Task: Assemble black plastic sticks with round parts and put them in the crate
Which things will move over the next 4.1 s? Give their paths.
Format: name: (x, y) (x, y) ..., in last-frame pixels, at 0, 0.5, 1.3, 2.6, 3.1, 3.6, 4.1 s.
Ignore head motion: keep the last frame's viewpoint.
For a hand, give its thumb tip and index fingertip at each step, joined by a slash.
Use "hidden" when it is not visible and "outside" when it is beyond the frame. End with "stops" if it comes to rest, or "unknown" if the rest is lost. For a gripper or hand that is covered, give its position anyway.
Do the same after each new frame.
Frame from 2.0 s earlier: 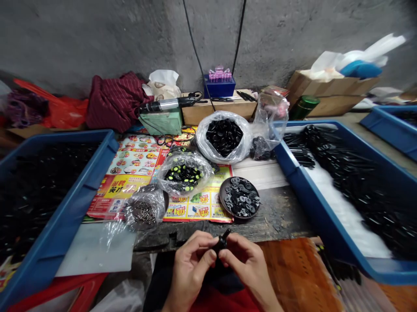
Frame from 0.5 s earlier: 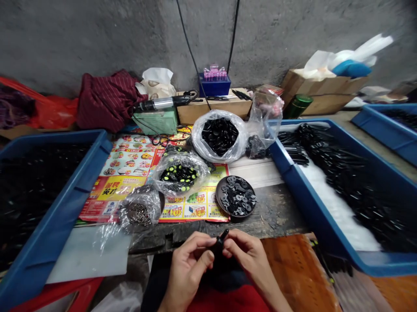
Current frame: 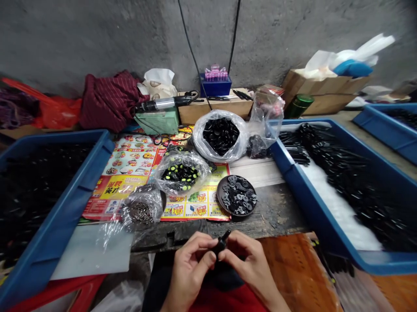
black stick assembly with green round cap: (220, 247) (221, 249) (221, 250) (226, 247) (225, 246) (229, 257) (236, 263)
left hand: (217, 252)/(219, 248) (219, 256)/(222, 257) (218, 254)/(218, 247) (212, 256)/(214, 254) (212, 261)/(215, 258) (206, 261)/(209, 259) (222, 278)/(215, 264)
right hand: (218, 251)/(226, 258) (222, 247)/(223, 264) (220, 249)/(218, 249) (219, 254)/(216, 242) (218, 258)/(212, 253) (222, 264)/(217, 264) (237, 264)/(225, 255)

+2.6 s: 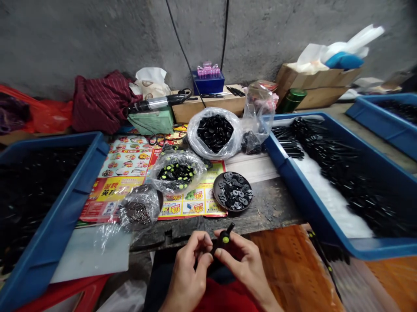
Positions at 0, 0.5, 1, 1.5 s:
black stick assembly with green round cap: (222, 243) (221, 242) (225, 251) (232, 257)
left hand: (209, 252)/(211, 250) (209, 256)/(212, 253) (204, 257)/(206, 255) (218, 272)/(211, 259)
right hand: (215, 249)/(212, 238) (215, 254)/(209, 248) (218, 259)/(214, 259) (232, 257)/(221, 250)

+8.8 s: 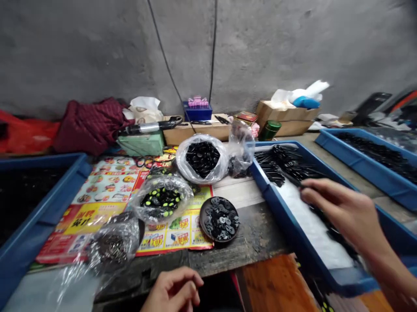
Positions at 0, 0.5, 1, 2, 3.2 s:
black plastic stick: (295, 182) (220, 290) (222, 309) (247, 295) (233, 310)
small black ring washer: hidden hidden hidden (212, 219) (210, 271)
left hand: (200, 282)/(202, 291) (209, 288)/(209, 309) (196, 305)/outside (210, 222)/(215, 219) (209, 273)/(214, 273)
right hand: (300, 193)/(298, 187) (242, 296)/(229, 293) (235, 311)/outside (247, 275)/(243, 293) (229, 295)/(218, 292)

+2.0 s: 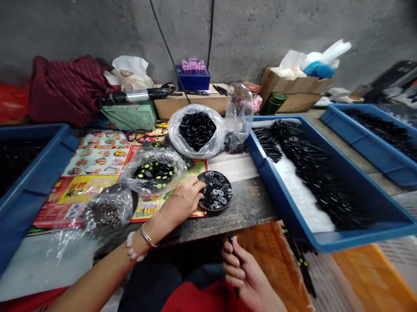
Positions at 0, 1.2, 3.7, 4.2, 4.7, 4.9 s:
black plastic stick: (233, 253) (219, 264) hidden hidden (184, 289) (184, 283)
black plastic stick: hidden hidden hidden hidden outside (131, 270)
small black ring washer: (204, 191) (199, 234) hidden hidden hidden hidden
left hand: (202, 193)/(207, 191) (197, 236)/(202, 236) outside outside outside (128, 276)/(116, 277)
right hand: (234, 238)/(229, 251) (216, 253)/(207, 251) (163, 261)/(164, 253) unknown

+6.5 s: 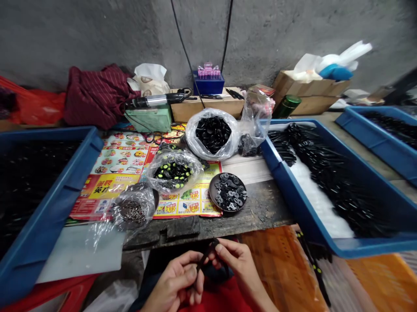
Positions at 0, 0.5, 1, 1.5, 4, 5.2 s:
black plastic stick: (222, 258) (223, 260) (225, 260) (223, 259) (222, 261) (213, 266)
round black cap: hidden hidden hidden hidden (205, 206) (209, 257)
left hand: (202, 266)/(205, 263) (204, 268)/(207, 265) (208, 267)/(210, 264) (208, 266)/(211, 263) (198, 205)/(202, 206) (205, 254)/(212, 257)
right hand: (215, 245)/(208, 255) (217, 247)/(210, 257) (220, 246)/(213, 254) (218, 248)/(210, 251) (217, 256)/(213, 268) (209, 259)/(206, 277)

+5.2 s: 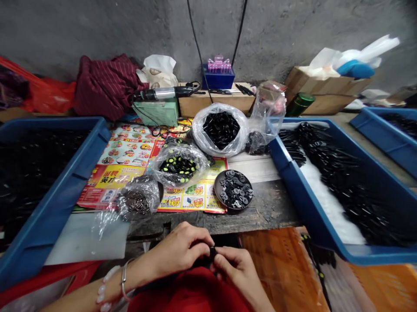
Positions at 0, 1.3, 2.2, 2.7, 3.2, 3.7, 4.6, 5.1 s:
black plastic stick: (216, 262) (206, 261) (207, 254) (208, 254) (204, 258) (207, 260) (211, 264) (212, 267)
round black cap: (212, 252) (201, 252) (202, 246) (204, 245) (202, 250) (205, 252) (205, 257) (205, 262)
left hand: (208, 249)/(215, 253) (132, 207)/(139, 204) (138, 205)/(140, 195) (136, 203)/(137, 201) (195, 251)/(197, 257) (198, 253)/(201, 259) (204, 264)/(202, 253) (203, 268)/(204, 257)
right hand: (212, 254)/(208, 272) (201, 255)/(205, 275) (204, 247)/(199, 259) (206, 247)/(201, 258) (203, 252)/(194, 260) (206, 259)/(197, 263) (206, 264)/(203, 282) (205, 265)/(202, 289)

